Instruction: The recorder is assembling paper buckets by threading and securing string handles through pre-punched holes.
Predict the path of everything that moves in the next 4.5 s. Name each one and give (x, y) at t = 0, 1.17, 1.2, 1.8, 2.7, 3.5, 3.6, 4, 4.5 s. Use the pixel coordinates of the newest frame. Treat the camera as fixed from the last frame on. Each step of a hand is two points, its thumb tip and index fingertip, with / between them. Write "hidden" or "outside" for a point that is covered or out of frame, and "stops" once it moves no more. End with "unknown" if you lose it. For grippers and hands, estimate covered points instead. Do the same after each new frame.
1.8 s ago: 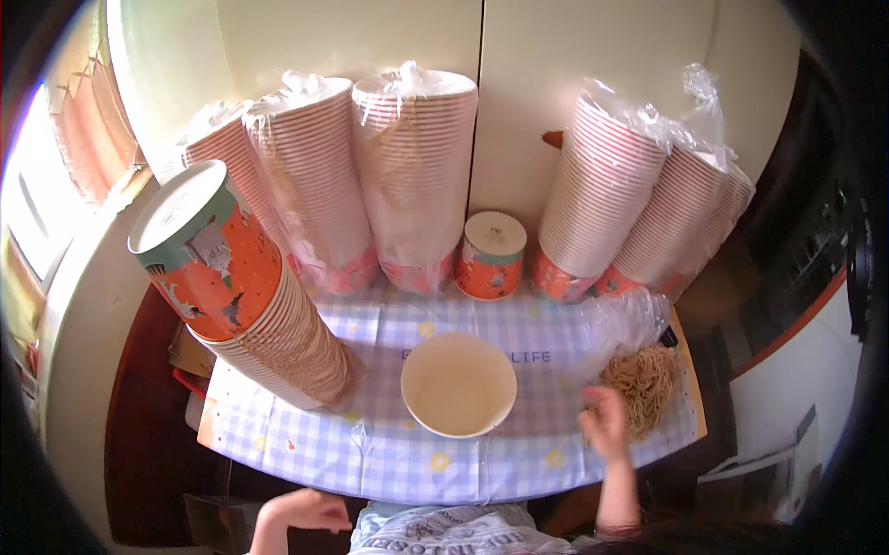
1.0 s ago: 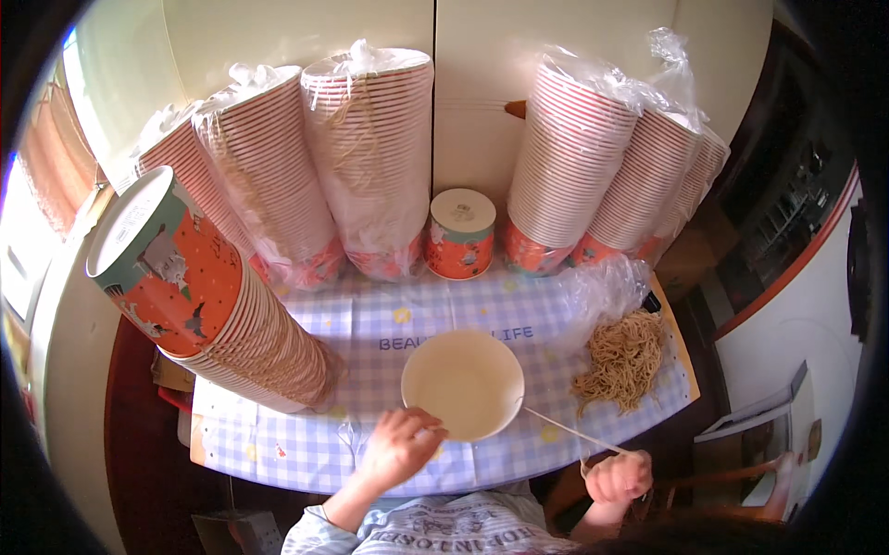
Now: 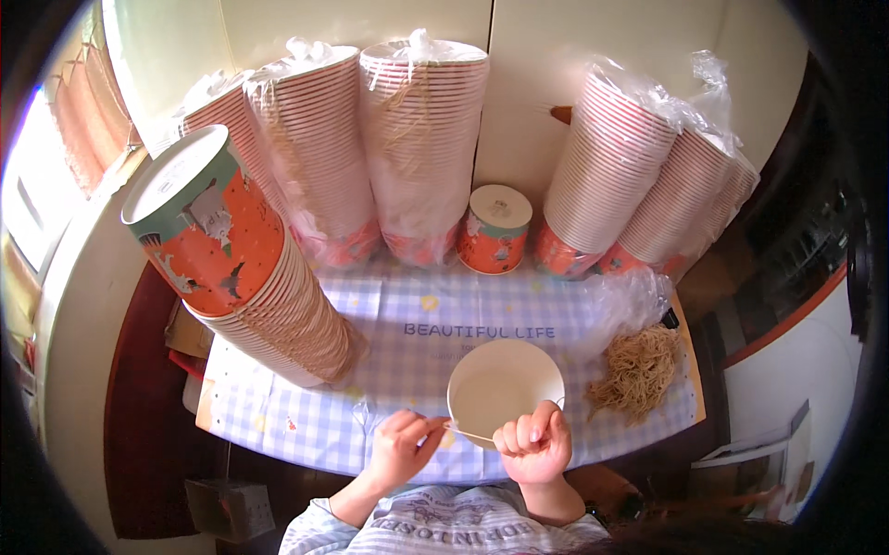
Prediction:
tan string handle: (486, 438) (509, 430) (509, 431) (547, 458) (555, 462) (555, 460) (556, 461) (535, 493) (521, 489)
left hand: (440, 430)/(444, 421) (436, 392)/(435, 388) (437, 392)/(435, 388) (450, 432)/(437, 439) (469, 435)/(461, 438) (459, 439)/(453, 441) (454, 440)/(452, 438) (437, 448)/(450, 442) (446, 439)/(455, 434)
right hand: (562, 412)/(535, 437) (444, 409)/(475, 372) (442, 413)/(473, 379) (484, 449)/(492, 440) (496, 447)/(504, 436) (487, 457)/(493, 440) (487, 451)/(492, 435) (462, 490)/(455, 475) (468, 460)/(467, 453)

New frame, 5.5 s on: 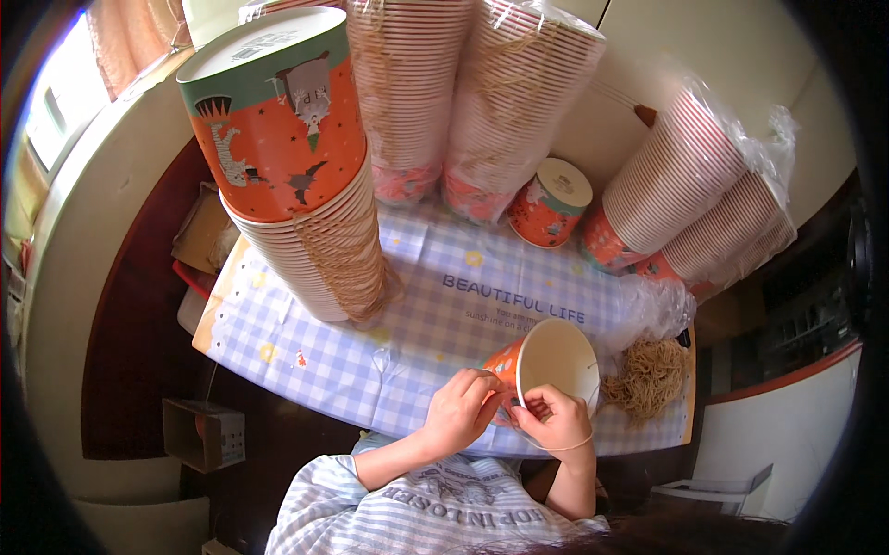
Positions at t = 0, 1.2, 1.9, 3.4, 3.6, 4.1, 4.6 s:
tan string handle: (563, 448) (547, 443) (537, 430) (567, 387) (566, 385) (553, 390) (559, 389)
left hand: (499, 395)/(498, 386) (492, 397)/(489, 387) (468, 394)/(464, 377) (483, 401)/(483, 390) (478, 393)/(475, 385) (473, 382)/(468, 380) (471, 387)/(481, 372)
right hand: (514, 408)/(525, 403) (505, 404)/(511, 387) (494, 387)/(500, 388) (500, 398)/(497, 394) (496, 387)/(498, 378) (484, 393)/(491, 388) (495, 392)/(502, 387)

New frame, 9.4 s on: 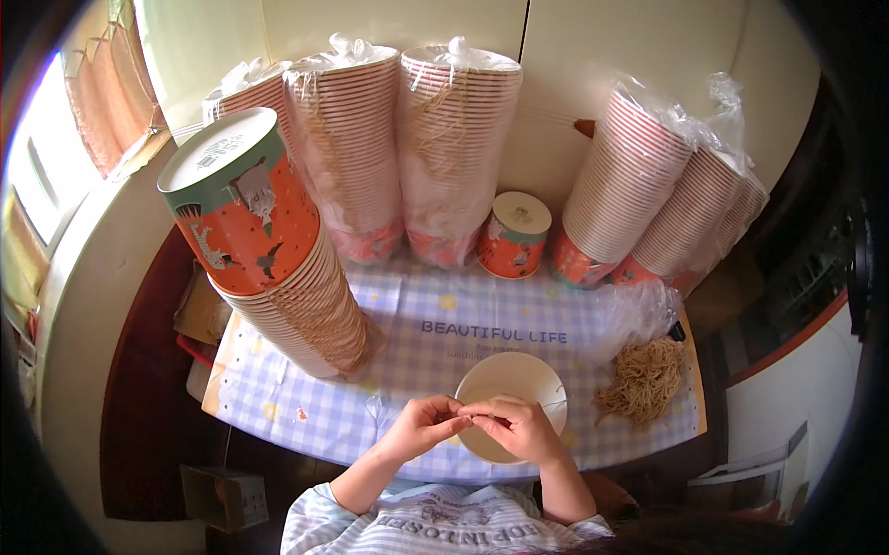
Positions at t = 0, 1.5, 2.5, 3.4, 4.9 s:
tan string handle: (546, 405) (546, 406) (541, 407) (541, 412) (540, 435)
left hand: (463, 419)/(466, 415) (464, 426)/(458, 421) (455, 435)/(454, 428) (458, 422)/(451, 419) (432, 435)/(432, 430)

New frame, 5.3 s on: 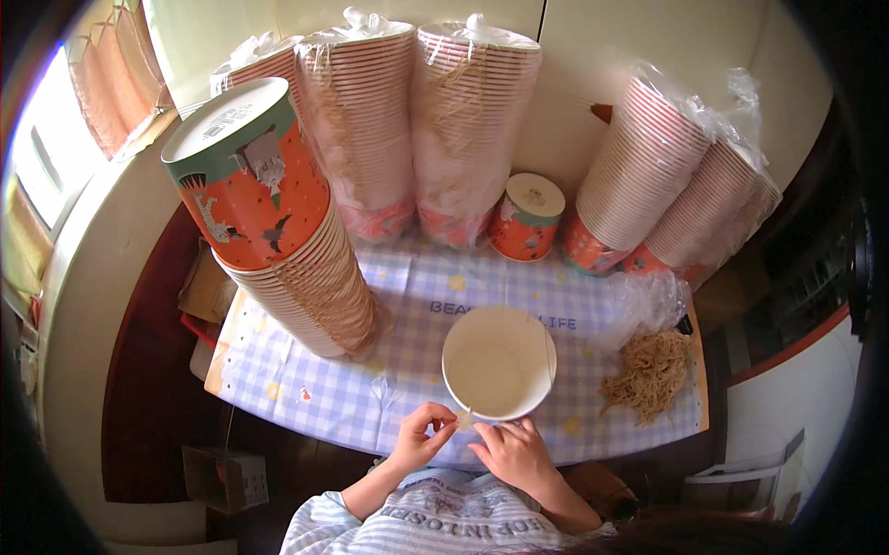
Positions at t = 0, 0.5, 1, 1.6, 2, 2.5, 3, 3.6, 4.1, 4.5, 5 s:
orange and green paper bucket: (499, 364) (496, 359) (498, 359) (491, 368) (445, 441) (311, 339) (209, 111) (239, 165) (245, 170) stops
tan string handle: (549, 375) (547, 363) (550, 365) (488, 421) (464, 415) hidden hidden hidden hidden hidden hidden
left hand: (454, 424)/(452, 419) (462, 429)/(463, 424) (457, 405)/(456, 404) (426, 398)/(421, 386) (408, 462)/(385, 367) (301, 345)/(198, 334) (221, 175)/(172, 125) (235, 202)/(206, 161) (246, 206)/(206, 170) (245, 213)/(204, 176) (281, 325)/(253, 301)
right hand: (474, 446)/(479, 431) (468, 436)/(472, 436) (468, 449)/(468, 450) (504, 426)/(508, 411) (511, 404)/(510, 399) (393, 168)/(370, 182) (269, 137)/(285, 60) (287, 216)/(300, 111) (293, 221)/(307, 116) (299, 234)/(310, 125) (462, 261)/(464, 231)

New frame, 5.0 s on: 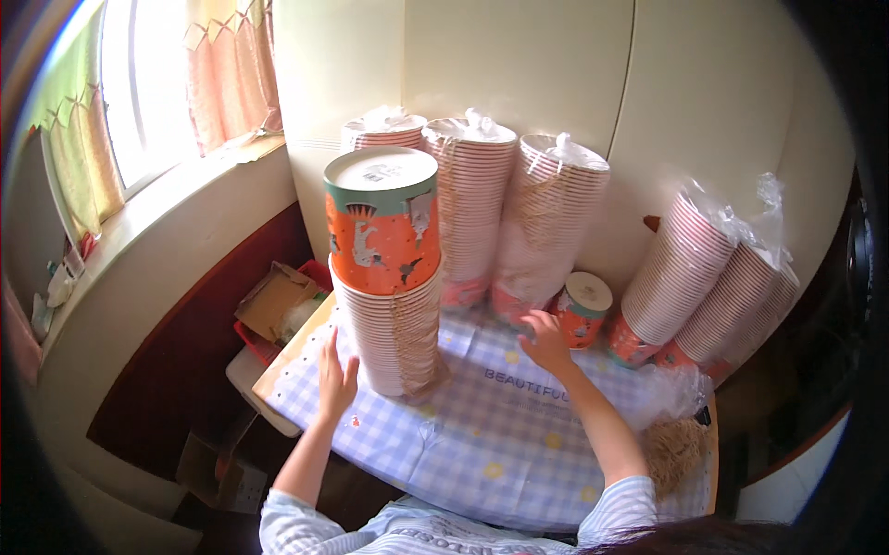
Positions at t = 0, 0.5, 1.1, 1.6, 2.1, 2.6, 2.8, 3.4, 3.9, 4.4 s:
orange and green paper bucket: (582, 309) (581, 311) (582, 345) (523, 441) (520, 432) (536, 450) stops
tan string handle: hidden hidden hidden hidden hidden hidden hidden hidden (627, 460) (603, 483)
left hand: (356, 355)/(334, 329) (418, 439)/(400, 416) (418, 442)/(407, 421) (466, 446)/(464, 421) (472, 451)/(470, 420) (481, 489)/(482, 458) (480, 490)/(480, 458) (477, 484)/(467, 461) (471, 492)/(473, 477) (490, 498)/(501, 485)
right hand: (518, 338)/(525, 313) (577, 325)/(586, 306) (599, 375)/(601, 377) (561, 452)/(556, 447) (544, 469)/(543, 461) (623, 448)/(628, 444) (623, 445)/(626, 445) (612, 448)/(615, 448) (606, 452)/(612, 451) (530, 509)/(537, 508)

